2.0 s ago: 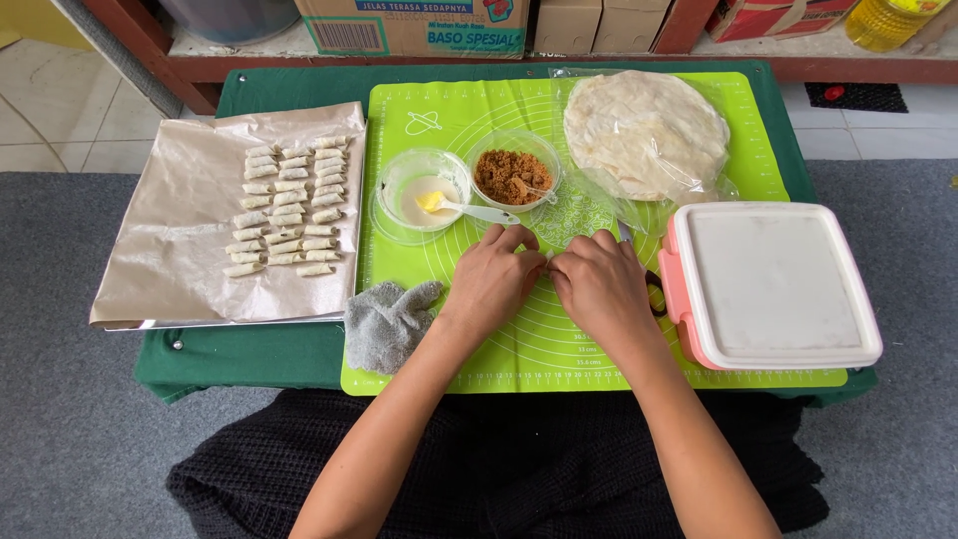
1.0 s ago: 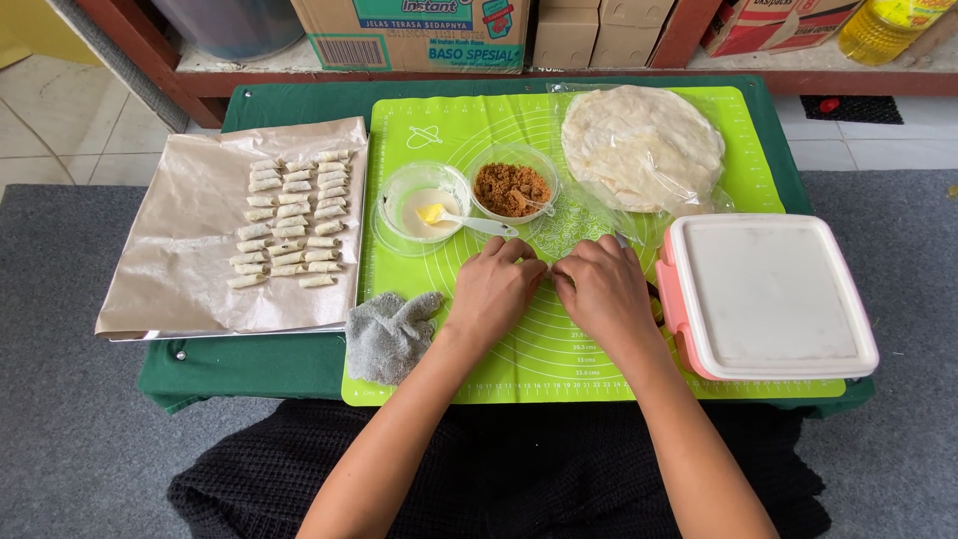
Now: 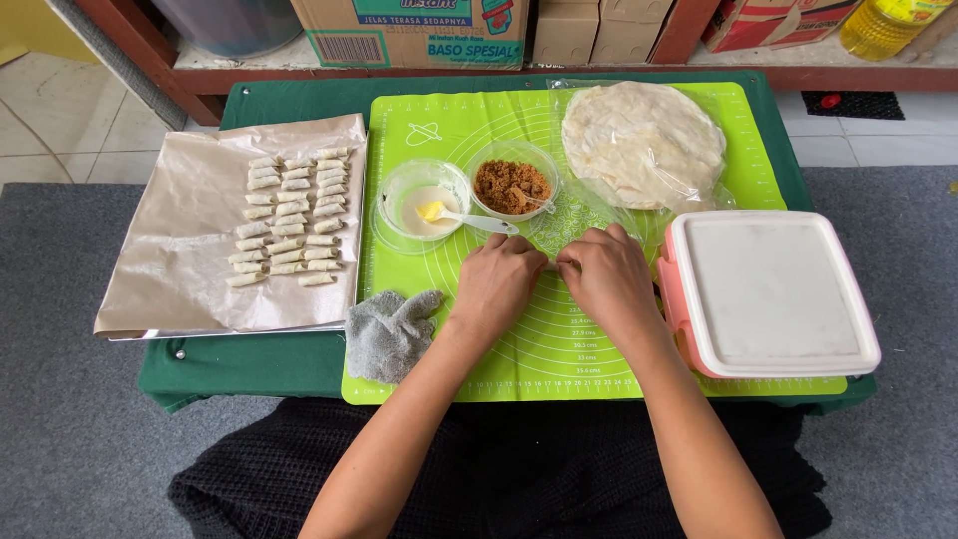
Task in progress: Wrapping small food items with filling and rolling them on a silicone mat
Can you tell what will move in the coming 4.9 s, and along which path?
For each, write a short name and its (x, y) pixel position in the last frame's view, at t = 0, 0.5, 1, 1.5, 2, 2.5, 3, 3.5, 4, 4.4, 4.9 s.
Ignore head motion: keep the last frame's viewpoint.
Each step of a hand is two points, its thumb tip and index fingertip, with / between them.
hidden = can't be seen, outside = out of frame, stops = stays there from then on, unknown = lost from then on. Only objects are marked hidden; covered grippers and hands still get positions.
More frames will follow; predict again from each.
small rolled spring roll: (551, 265) (549, 263) (549, 257) (547, 255) (531, 279) (477, 293) (381, 292) (289, 294) (257, 290) (269, 287) (268, 287)
left hand: (536, 265)/(540, 266) (535, 264)/(539, 265) (536, 264)/(542, 262) (531, 260)/(536, 259) (517, 277)/(509, 281) (458, 297)/(463, 297) (366, 302)/(377, 290) (288, 299)/(294, 291) (247, 300)/(252, 291) stops
right hand: (566, 269)/(563, 268) (560, 265)/(558, 263) (561, 263)/(558, 261) (558, 264)/(560, 262) (533, 291)/(543, 280) (485, 296)/(494, 296) (393, 288)/(399, 287) (286, 292)/(296, 290) (262, 286)/(270, 276) (275, 289)/(278, 276) (279, 292)/(282, 282)

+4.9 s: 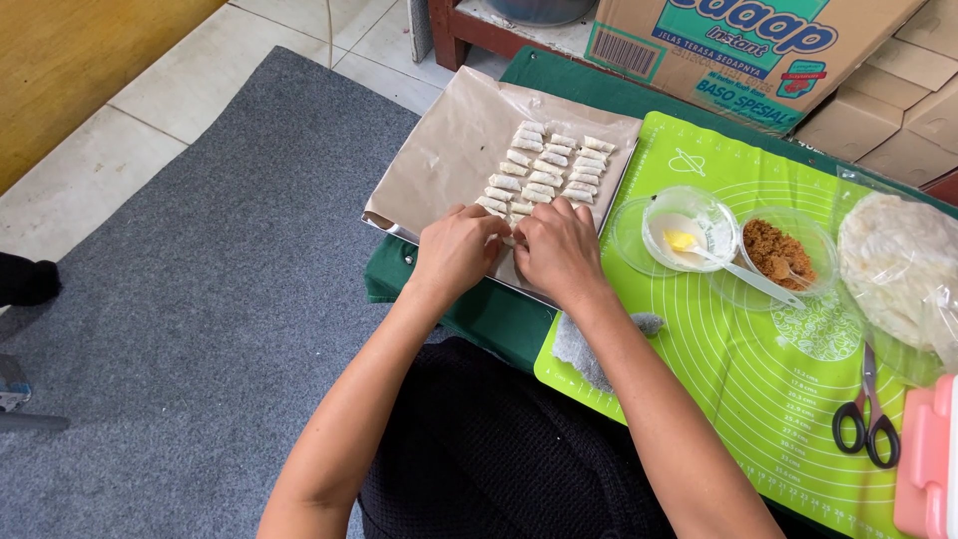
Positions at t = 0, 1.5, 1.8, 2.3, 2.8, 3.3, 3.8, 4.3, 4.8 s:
grey cloth: (584, 349) (663, 356) (767, 372) (778, 374) (771, 392) (638, 344) (610, 337) (599, 341) (599, 341)
left hand: (496, 243)/(504, 238) (659, 361)/(654, 325) (774, 367)/(780, 336) (788, 353)/(780, 345) (759, 363)/(760, 354) (630, 328)/(641, 313) (604, 317)/(610, 312) (787, 393)/(804, 376) (931, 504)/outside
right hand: (514, 248)/(520, 240) (679, 347)/(684, 344) (785, 365)/(805, 368) (803, 355)/(801, 336) (798, 363)/(783, 350) (654, 362)/(664, 337) (630, 350)/(627, 344) (819, 413)/(834, 394) outside

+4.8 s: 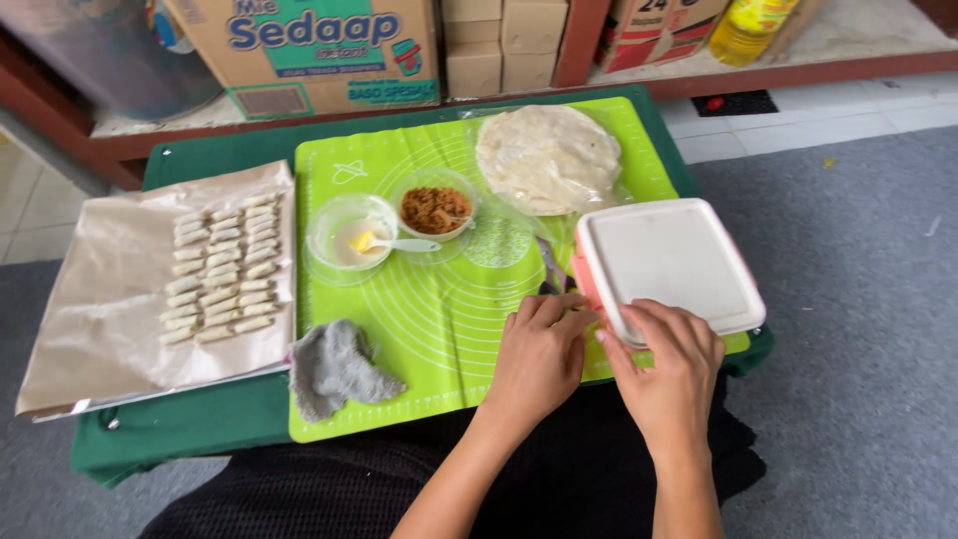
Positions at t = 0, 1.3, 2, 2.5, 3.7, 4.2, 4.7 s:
white container lid: (669, 266) (688, 243) (691, 247) (672, 268) (665, 271) stops
triangular wrapper piece: hidden hidden (615, 272) (541, 286) (457, 301) (459, 303) (469, 303)
left hand: (574, 335)/(595, 316) (634, 276)/(635, 269) (615, 249)/(613, 245) (519, 274)/(520, 283) (427, 340)/(446, 326) (432, 324)/(440, 312) (440, 294)/(429, 250)
right hand: (603, 330)/(618, 313) (695, 301)/(712, 285) (689, 308)/(705, 292) (628, 336)/(637, 328) (492, 319)/(467, 315) (477, 286)/(466, 272) (467, 222)/(466, 221)

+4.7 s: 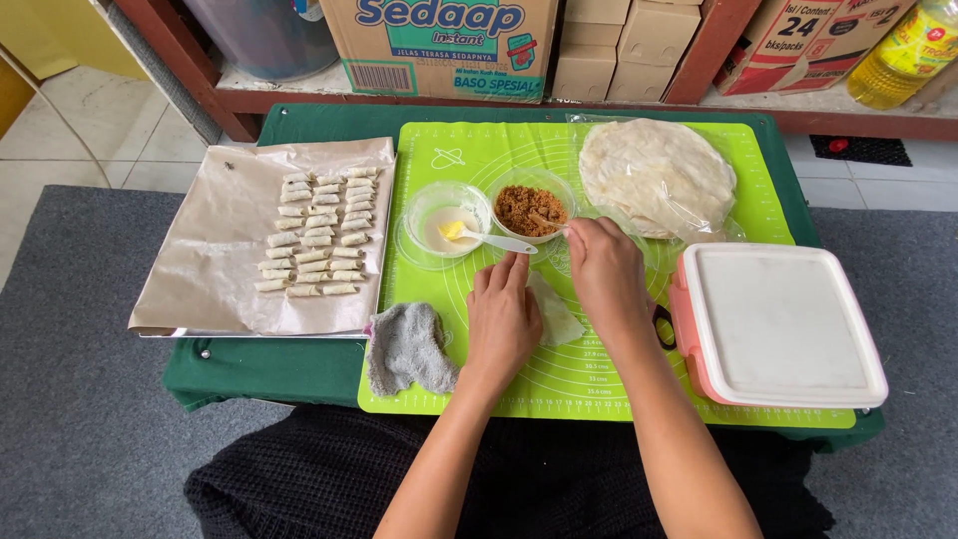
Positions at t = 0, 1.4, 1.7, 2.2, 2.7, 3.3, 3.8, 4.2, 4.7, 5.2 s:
small clear plastic spoon: (551, 223) (542, 231) (544, 226) (550, 228) (553, 226) (539, 229) (565, 220) (576, 281) (572, 311) (568, 321)
left hand: (526, 297)/(523, 251) (521, 297)/(529, 252) (519, 300)/(527, 253) (519, 298)/(527, 250) (521, 301)/(527, 254) (522, 301)/(528, 254) (519, 302)/(527, 252) (505, 312)/(518, 270) (518, 329)/(516, 301) (514, 335)/(518, 298)
right hand: (570, 231)/(567, 229) (562, 228)/(560, 233) (567, 227)/(562, 234) (571, 229)/(573, 235) (579, 227)/(576, 235) (562, 224)/(556, 224) (597, 227)/(587, 232) (612, 287)/(598, 291) (605, 315)/(595, 321) (586, 325)/(585, 322)

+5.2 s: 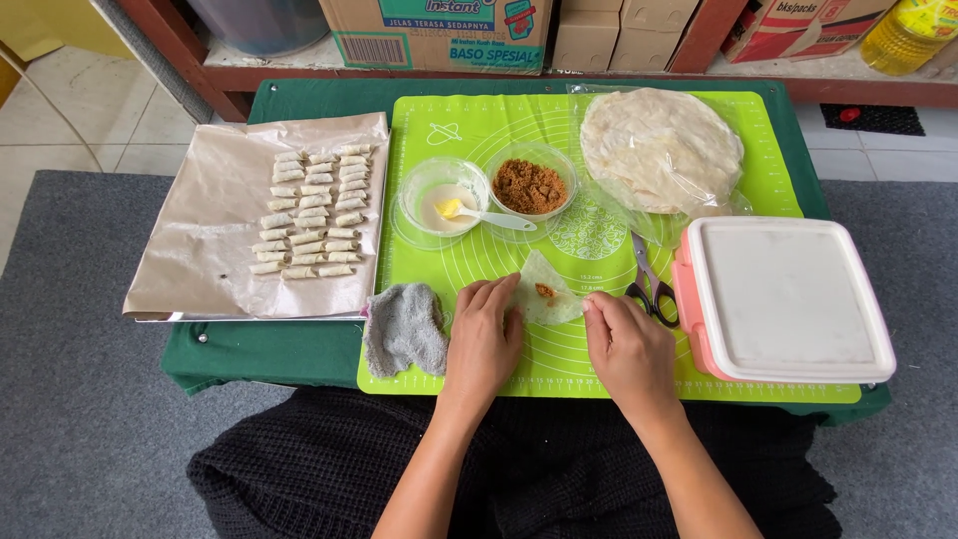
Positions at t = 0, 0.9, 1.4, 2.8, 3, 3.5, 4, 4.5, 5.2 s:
small clear plastic spoon: (567, 299) (564, 307) (579, 266) hidden hidden hidden hidden hidden hidden
yellow-tipped pastry brush: (485, 216) (485, 216) (485, 216) (483, 200) (504, 198) (521, 201) (508, 190) (540, 192) (588, 242)
left hand: (512, 315)/(516, 278) (512, 315)/(516, 276) (510, 317)/(517, 277) (473, 272)/(445, 242) (472, 272)/(440, 243) (472, 274)/(440, 244) (474, 279)/(442, 246) (476, 283)/(443, 246) (509, 313)/(497, 258)
right hand: (585, 304)/(585, 301) (589, 310)/(588, 311) (616, 271)/(607, 274) (491, 202)/(488, 184) (517, 194)/(517, 175) (542, 183)/(539, 165) (544, 160)/(541, 160) (590, 157)/(587, 150) (638, 220)/(635, 213)

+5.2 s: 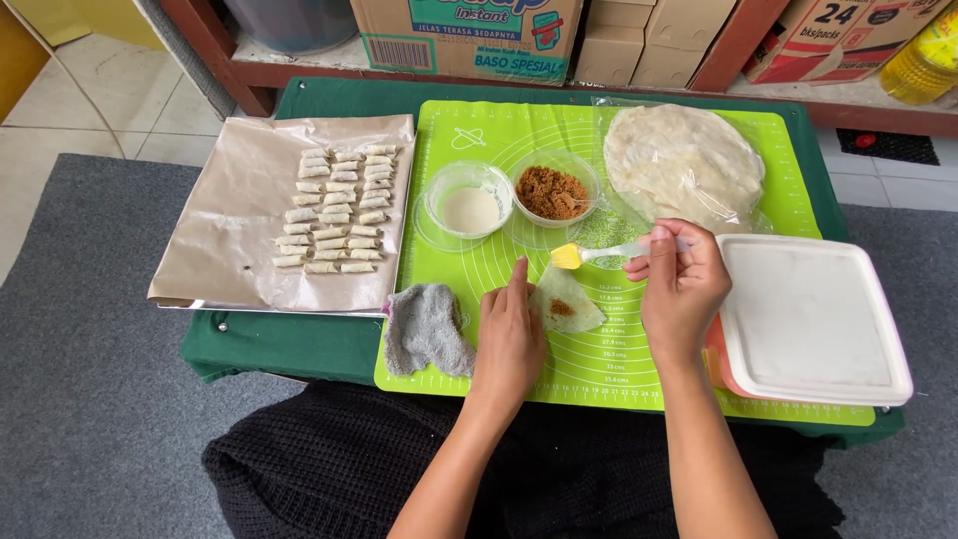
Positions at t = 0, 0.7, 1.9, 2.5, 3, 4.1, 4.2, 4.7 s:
yellow-tipped pastry brush: (611, 252) (611, 251) (600, 218) (572, 217) (606, 252) (523, 205) stops
left hand: (529, 317)/(521, 262) (529, 318)/(521, 261) (529, 318)/(521, 262) (528, 319)/(520, 264) (529, 318)/(521, 263) (524, 314)/(525, 268) (526, 313)/(527, 283) (529, 322)/(514, 319)
right hand: (665, 232)/(662, 225) (660, 234)/(656, 227) (677, 210)/(673, 201) (634, 195)/(630, 185) (658, 231)/(654, 223) (576, 203)/(590, 185) (591, 228)/(605, 206) (566, 346)/(564, 328)

